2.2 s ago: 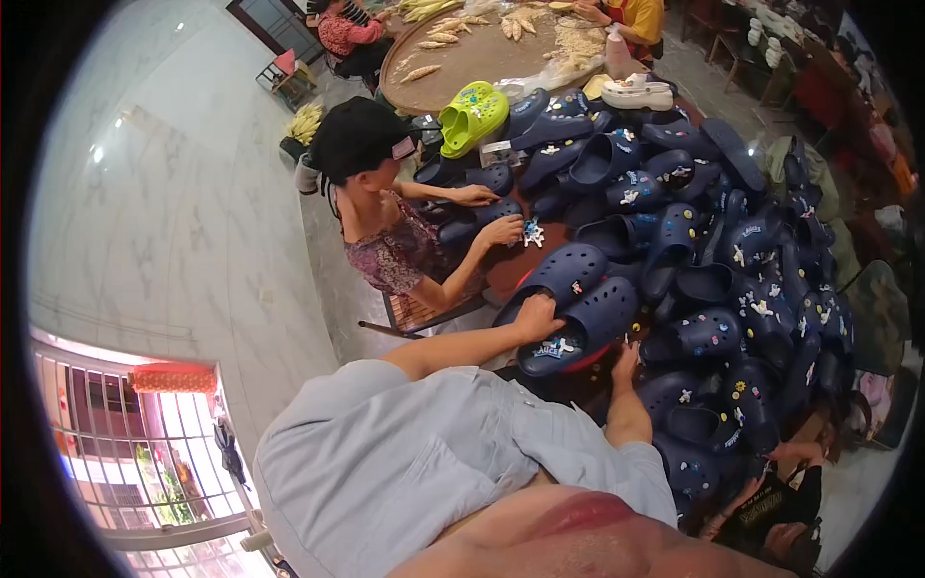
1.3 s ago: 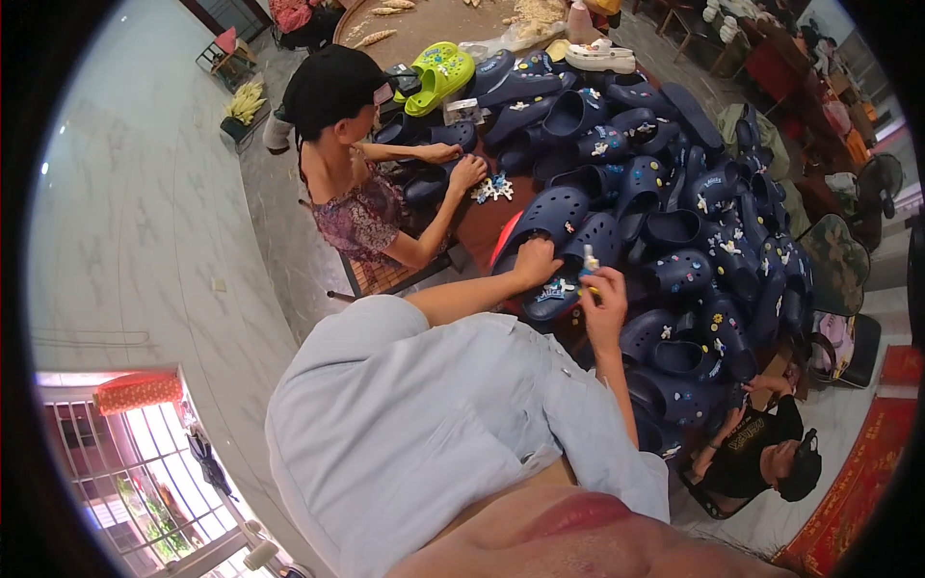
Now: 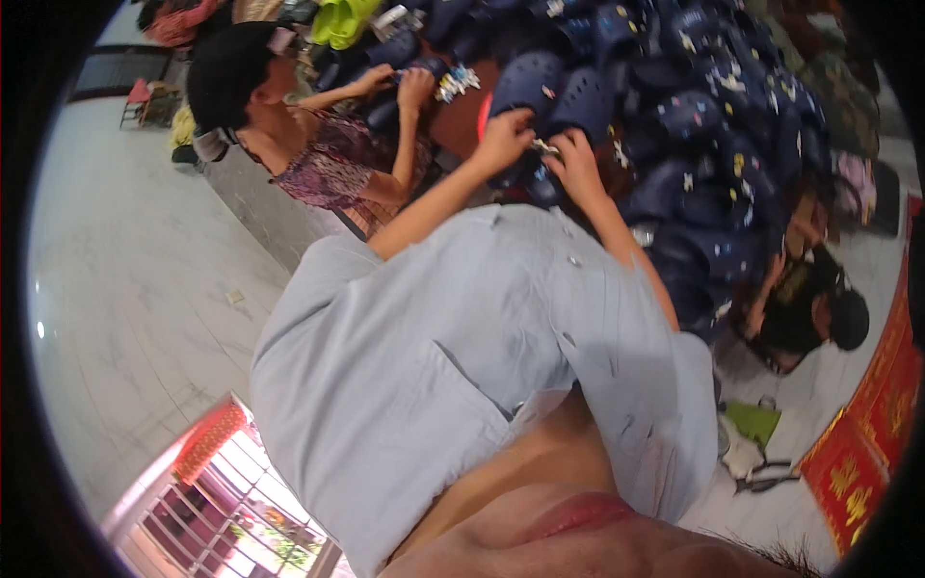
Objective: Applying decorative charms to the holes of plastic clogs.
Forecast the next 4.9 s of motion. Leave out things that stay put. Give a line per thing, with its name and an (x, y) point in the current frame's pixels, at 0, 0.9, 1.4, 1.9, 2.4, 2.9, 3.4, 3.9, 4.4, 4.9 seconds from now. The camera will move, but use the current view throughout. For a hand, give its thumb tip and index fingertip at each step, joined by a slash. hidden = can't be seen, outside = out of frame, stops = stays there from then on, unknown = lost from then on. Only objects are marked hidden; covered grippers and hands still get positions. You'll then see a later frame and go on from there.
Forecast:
navy clog: (520, 98) (520, 98) (520, 98) (520, 119) stops
white cartoon charm: (543, 146) (558, 153) (539, 112) (524, 54) (540, 56) (542, 61) stops
left hand: (532, 135)/(531, 116) (553, 165)/(548, 156) (529, 115)/(534, 113) (521, 59)/(517, 57) (533, 59)/(527, 54) (534, 65)/(532, 59) (529, 73)/(535, 67) (527, 75)/(534, 75) (529, 69)/(533, 67) (528, 67)/(532, 50)
right hand: (547, 162)/(553, 145) (573, 158)/(568, 146) (592, 154)/(590, 143) (547, 125)/(548, 105) (531, 125)/(543, 96) stops

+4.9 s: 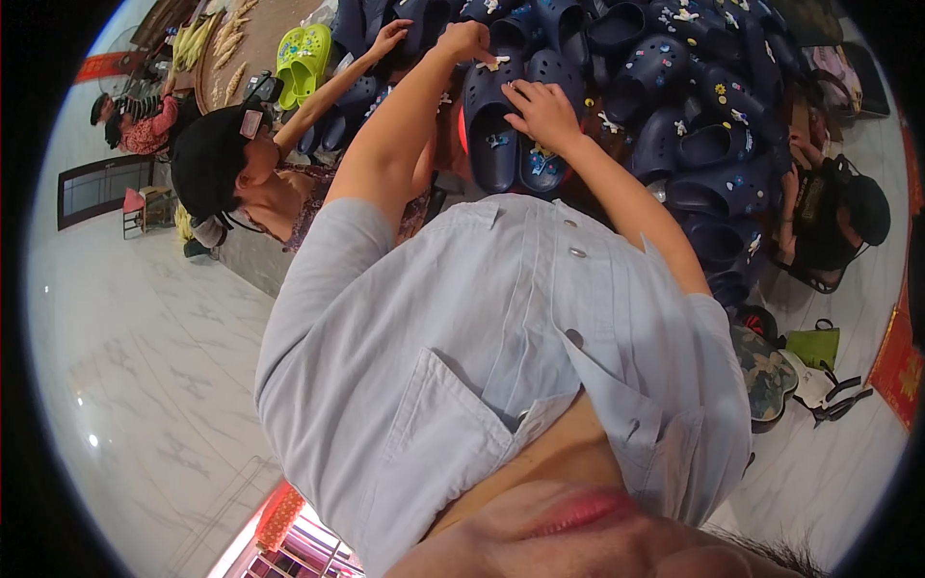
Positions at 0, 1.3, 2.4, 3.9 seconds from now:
left hand: (485, 65)/(483, 48) (501, 70)/(502, 52) (506, 70)/(504, 52) (498, 63)/(500, 49)

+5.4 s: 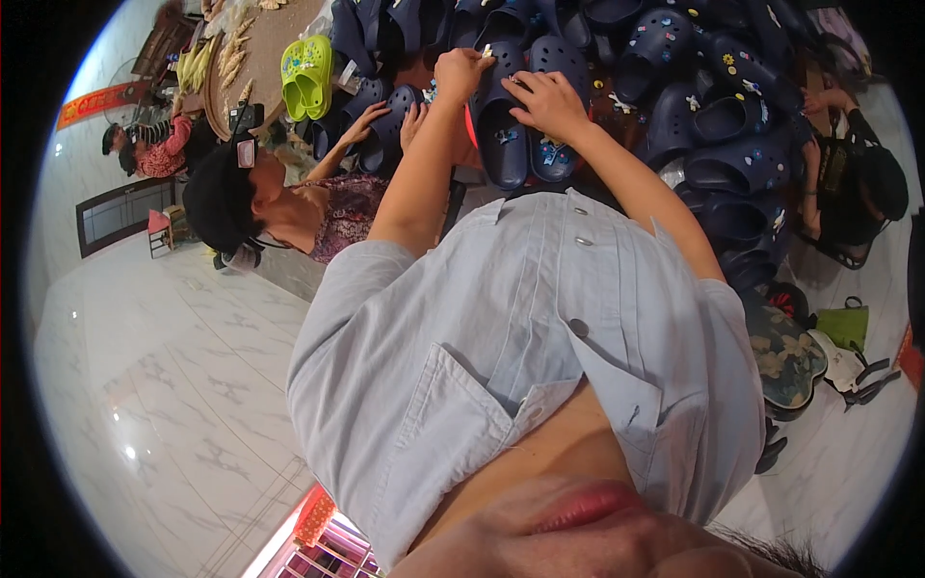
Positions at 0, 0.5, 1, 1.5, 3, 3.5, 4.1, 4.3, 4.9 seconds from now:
left hand: (496, 61)/(482, 60) (500, 50)/(481, 57) (499, 42)/(478, 53) (496, 51)/(480, 39) (495, 52)/(488, 45) (502, 54)/(495, 42) (503, 53)/(492, 42) (506, 54)/(494, 42) (480, 46)/(482, 46)

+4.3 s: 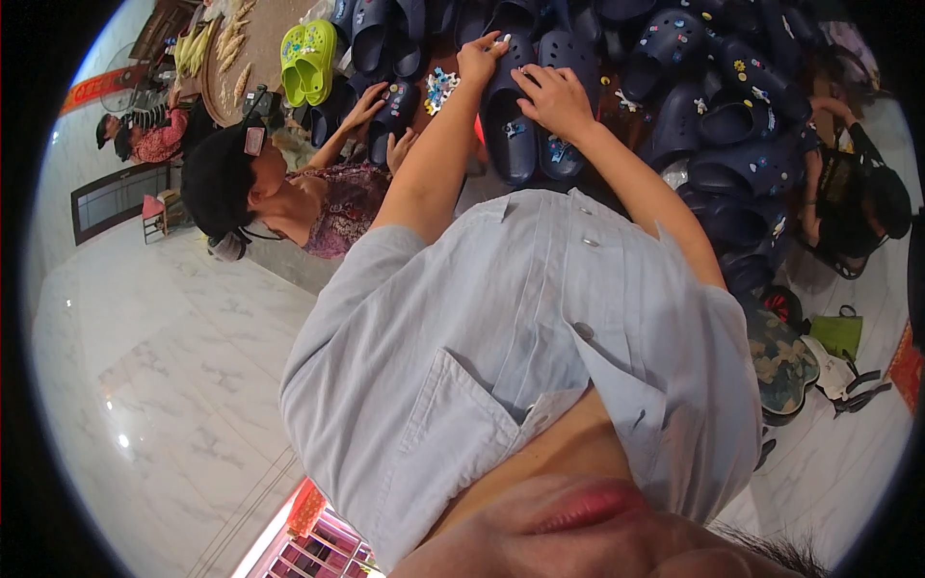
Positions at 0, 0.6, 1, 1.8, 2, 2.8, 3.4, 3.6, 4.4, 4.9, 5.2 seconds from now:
navy clog: (509, 110) (506, 107) (511, 109) (499, 95) (494, 88) (494, 88) (494, 88) (494, 88) (499, 112) stops
navy clog: (568, 68) (560, 64) (565, 70) (557, 83) (553, 89) (553, 89) (553, 89) (553, 89) (553, 77) stops
left hand: (510, 46)/(499, 33) (484, 38)/(485, 36) (519, 46)/(505, 31) (444, 131)/(440, 119) (461, 156)/(456, 144) (566, 141)/(567, 134) (570, 134)/(573, 127) (556, 121)/(556, 118) (484, 75)/(485, 76) (484, 75)/(476, 77) (488, 77)/(478, 81)
right hand: (522, 103)/(516, 75) (524, 106)/(517, 77) (528, 104)/(521, 75) (299, 461)/(273, 451) (359, 449)/(326, 437) (589, 134)/(590, 125) (595, 127)/(595, 118) (593, 110)/(592, 102) (528, 109)/(511, 84) stops

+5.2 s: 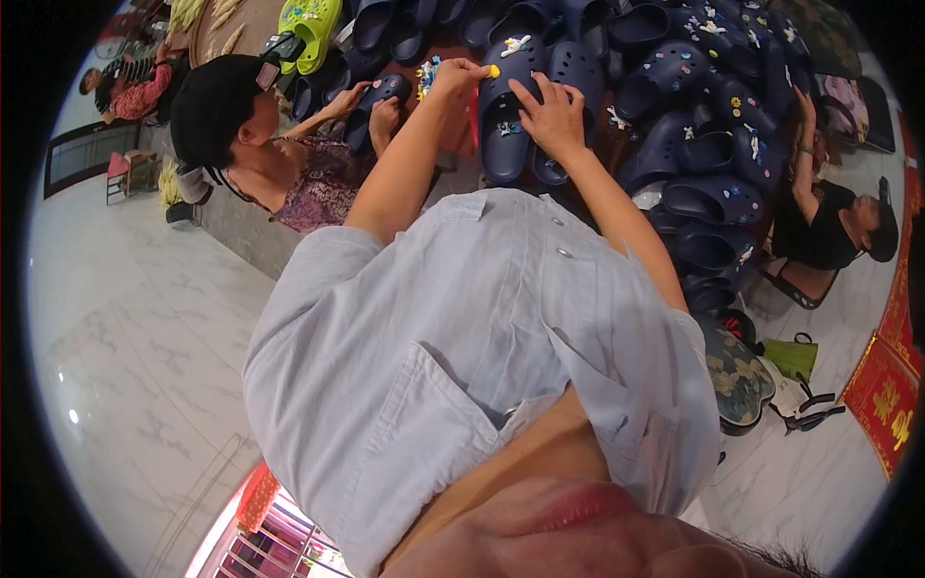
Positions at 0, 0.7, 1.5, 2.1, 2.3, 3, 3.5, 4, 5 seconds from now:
navy clog: (574, 82) (572, 81) (573, 85) (575, 82) (576, 82) (575, 85) (575, 89) (577, 86) (567, 107)
left hand: (492, 72)/(482, 74) (488, 67)/(482, 67) (491, 86)/(495, 72) (504, 89)/(500, 84) (497, 85)/(494, 78) (492, 72)/(481, 45) (497, 76)/(494, 43) (505, 76)/(497, 45) (507, 137)/(501, 129)
right hand: (524, 114)/(511, 84) (528, 115)/(508, 85) (529, 118)/(508, 88) (529, 119)/(510, 89) (529, 116)/(509, 86) (528, 117)/(510, 86) (522, 122)/(502, 89) (528, 118)/(509, 87) (590, 121)/(600, 98)

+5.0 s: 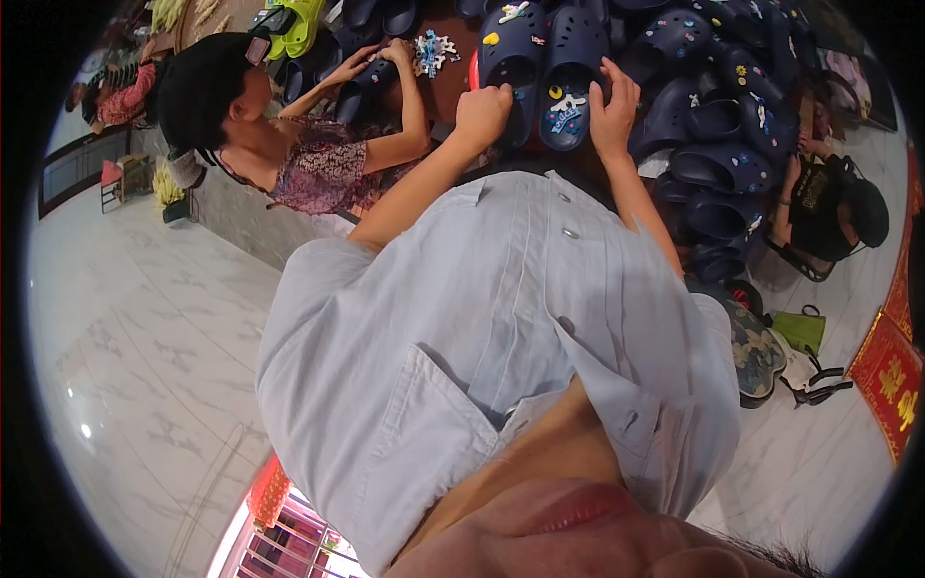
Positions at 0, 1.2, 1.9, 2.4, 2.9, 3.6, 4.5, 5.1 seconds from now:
navy clog: (571, 72) (579, 45) (579, 46) (578, 47) (577, 46) (574, 68) stops
blue lettering charm: (565, 116) (565, 116) (565, 116) (565, 116) (565, 116) (565, 116) (565, 105) (601, 29)
left hand: (509, 106)/(503, 97) (482, 54)/(483, 51) (483, 58)/(486, 50) (478, 75)/(488, 54) (482, 79)/(495, 54) (479, 89)/(490, 67) (554, 99)/(564, 77) (551, 101)/(561, 77)
right hand: (595, 86)/(604, 63) (531, 72)/(528, 45) unknown

